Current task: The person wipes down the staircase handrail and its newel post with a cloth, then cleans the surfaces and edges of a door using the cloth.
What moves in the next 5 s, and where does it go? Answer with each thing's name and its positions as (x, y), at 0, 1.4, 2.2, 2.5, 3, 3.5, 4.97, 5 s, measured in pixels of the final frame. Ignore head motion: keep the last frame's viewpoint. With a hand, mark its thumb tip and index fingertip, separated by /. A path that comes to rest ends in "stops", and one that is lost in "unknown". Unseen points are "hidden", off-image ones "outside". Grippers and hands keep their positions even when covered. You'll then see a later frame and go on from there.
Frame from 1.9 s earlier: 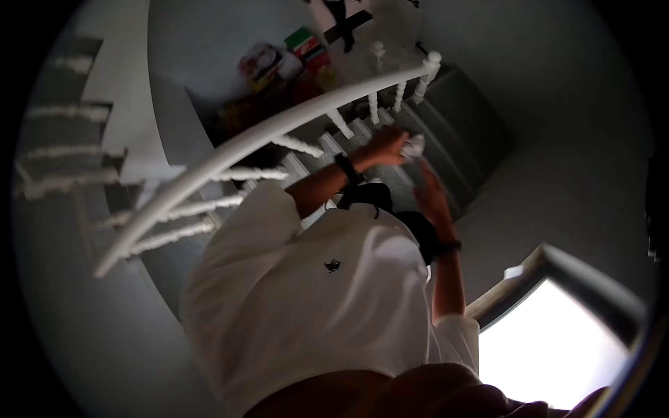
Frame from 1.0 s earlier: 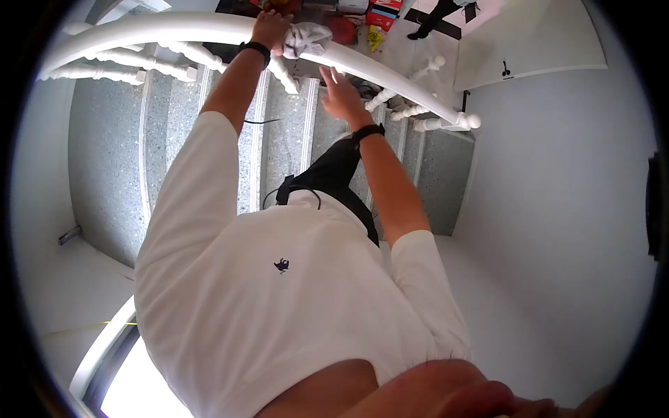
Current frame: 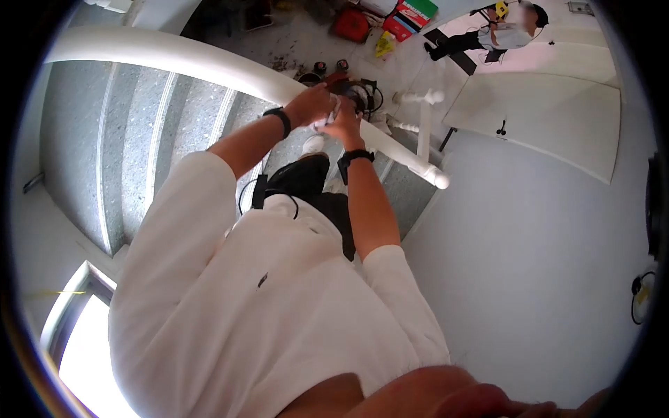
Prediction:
light grey cleaning cloth: (330, 113) (338, 127) (379, 134) (374, 142) (421, 180) (430, 187) (441, 168) (440, 169)
left hand: (322, 111)/(330, 101) (335, 113)/(343, 101) (373, 137)/(379, 124) (352, 156)/(376, 132) (421, 174)/(423, 167) (430, 176)/(436, 171) (429, 172)/(432, 164) (429, 172)/(432, 164)
right hand: (316, 128)/(335, 96) (335, 114)/(348, 99) (377, 147)/(389, 122) (369, 151)/(386, 135) (417, 186)/(428, 181) (421, 202)/(428, 200) (451, 164)/(454, 160) (450, 164)/(453, 160)

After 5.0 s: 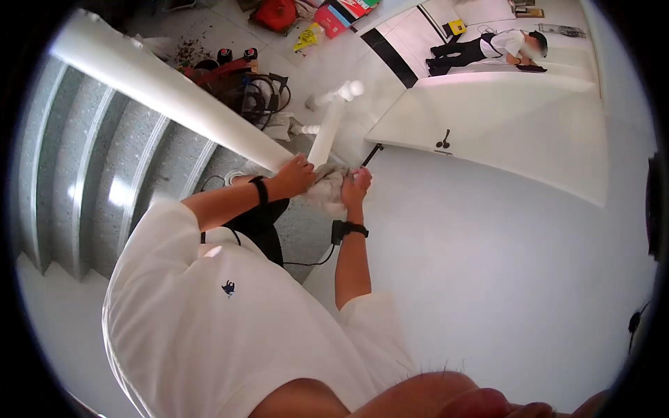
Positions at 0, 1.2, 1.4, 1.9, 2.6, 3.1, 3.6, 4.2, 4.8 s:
light grey cleaning cloth: (328, 184) (326, 184) (319, 182) (323, 183) (331, 214) (337, 188) (328, 194) (327, 184) (321, 183)
left hand: (305, 188)/(311, 173) (313, 176)/(309, 168) (306, 180)/(306, 175) (311, 180)/(309, 171) (329, 232)/(319, 197) (346, 200)/(343, 176) (349, 216)/(351, 200) (356, 205)/(356, 190) (346, 182)/(344, 180)
right hand: (349, 175)/(355, 169) (324, 194)/(337, 179) (325, 187)/(331, 177) (332, 183)/(337, 180) (331, 227)/(346, 207) (339, 180)/(331, 176) (339, 175)/(326, 170) (340, 192)/(333, 182) (322, 178)/(315, 172)

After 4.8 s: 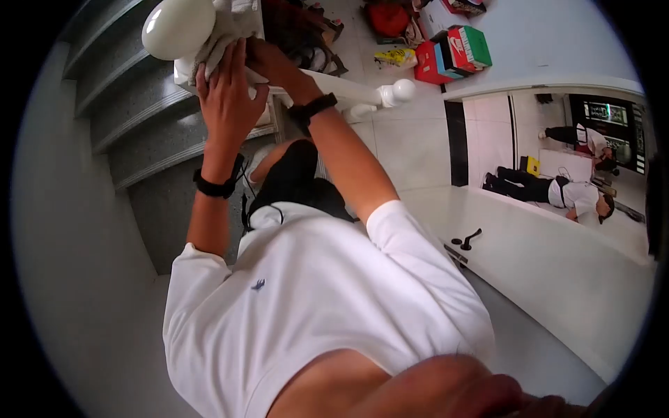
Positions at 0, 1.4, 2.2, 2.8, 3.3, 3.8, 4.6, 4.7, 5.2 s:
light grey cleaning cloth: (219, 44) (225, 32) (260, 73) (307, 70) (363, 93) (353, 82) (354, 90) (358, 94) (374, 101)
left hand: (258, 81)/(246, 41) (182, 87)/(171, 76) (249, 100)/(233, 85) (298, 92)/(294, 65) (353, 103)/(355, 79) (336, 97)/(336, 79) (341, 90)/(338, 78) (348, 92)/(344, 79) (365, 98)/(366, 84)
right hand: (240, 67)/(240, 52) (222, 65)/(209, 8) (250, 105)/(245, 77) (311, 94)/(311, 81) (370, 123)/(375, 115) (360, 105)/(356, 93) (365, 110)/(370, 86) (364, 111)/(371, 87) (374, 124)/(379, 116)

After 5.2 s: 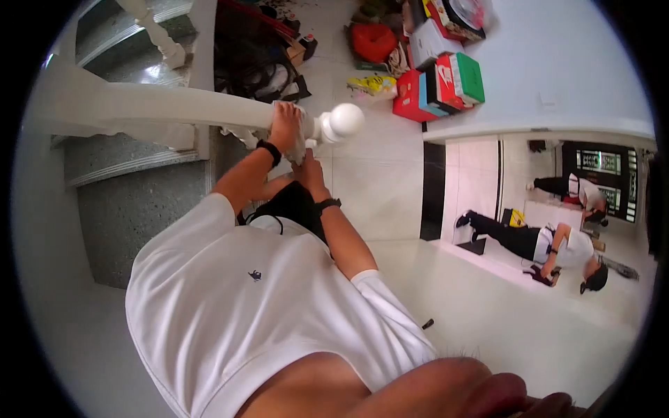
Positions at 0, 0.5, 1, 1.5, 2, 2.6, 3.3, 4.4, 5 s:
light grey cleaning cloth: (299, 132) (235, 119) (293, 122) (343, 140) (343, 135) (353, 129) (346, 116) (347, 109) (364, 108)
left hand: (289, 127)/(293, 108) (194, 115)/(209, 88) (276, 108)/(279, 93) (322, 139)/(322, 122) (336, 158)/(328, 146) (342, 147)/(337, 148) (322, 105)/(323, 100) (351, 97)/(347, 101) (367, 130)/(367, 105)
right hand: (294, 163)/(304, 153) (261, 159)/(259, 128) (305, 155)/(302, 145) (364, 142)/(363, 130) (352, 120)/(347, 108) (356, 125)/(352, 113) (373, 129)/(377, 113) (352, 122)/(363, 103) (375, 179)/(370, 181)

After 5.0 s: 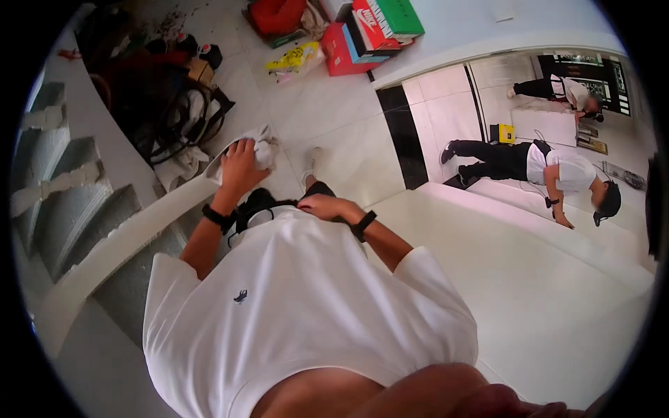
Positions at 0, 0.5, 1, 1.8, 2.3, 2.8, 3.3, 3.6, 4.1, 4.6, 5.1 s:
light grey cleaning cloth: (251, 149) (365, 119) (471, 84) (550, 61) (553, 53) (516, 48) (546, 46) (525, 57) (540, 55) stops
left hand: (266, 172)/(253, 144) (361, 133)/(362, 113) (472, 101)/(474, 81) (600, 86)/(602, 85) (601, 111)/(603, 108) (596, 89)/(596, 84) (539, 62)/(538, 54) (524, 66)/(519, 60) (536, 72)/(532, 66) (525, 62)/(526, 61) (544, 72)/(547, 62)
right hand: (300, 211)/(299, 211) (378, 149)/(369, 138) (458, 91)/(466, 83) (542, 59)/(542, 50) (544, 49)/(548, 45) (513, 42)/(517, 38) (546, 49)/(549, 43) (528, 56)/(528, 51) (541, 54)/(543, 48) (543, 56)/(548, 51) (536, 63)/(536, 56)

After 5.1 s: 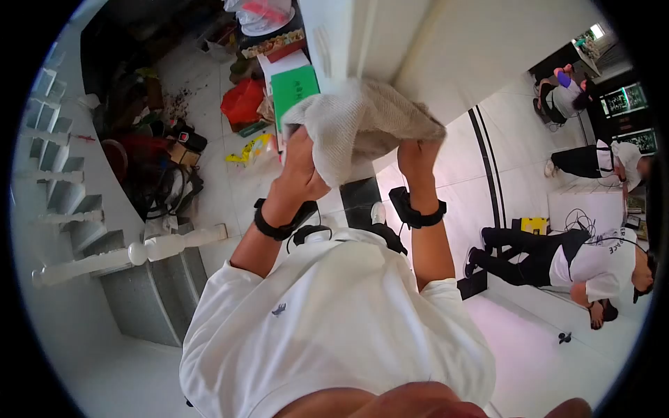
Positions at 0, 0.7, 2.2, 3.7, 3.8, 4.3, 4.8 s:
light grey cleaning cloth: (361, 123) (428, 120) (473, 116) (456, 120) (466, 110) (462, 117) (455, 149)
left hand: (337, 160)/(341, 121) (436, 140)/(427, 114) (368, 61)/(337, 40) (315, 86)/(284, 67) (331, 76)/(296, 60) (333, 80)/(292, 71) (411, 134)/(381, 122)
right hand: (399, 126)/(396, 108) (455, 136)/(458, 119) (462, 123)/(471, 111) (452, 130)/(452, 122) (462, 122)/(462, 113) (458, 126)/(454, 121) (453, 167)/(446, 161)

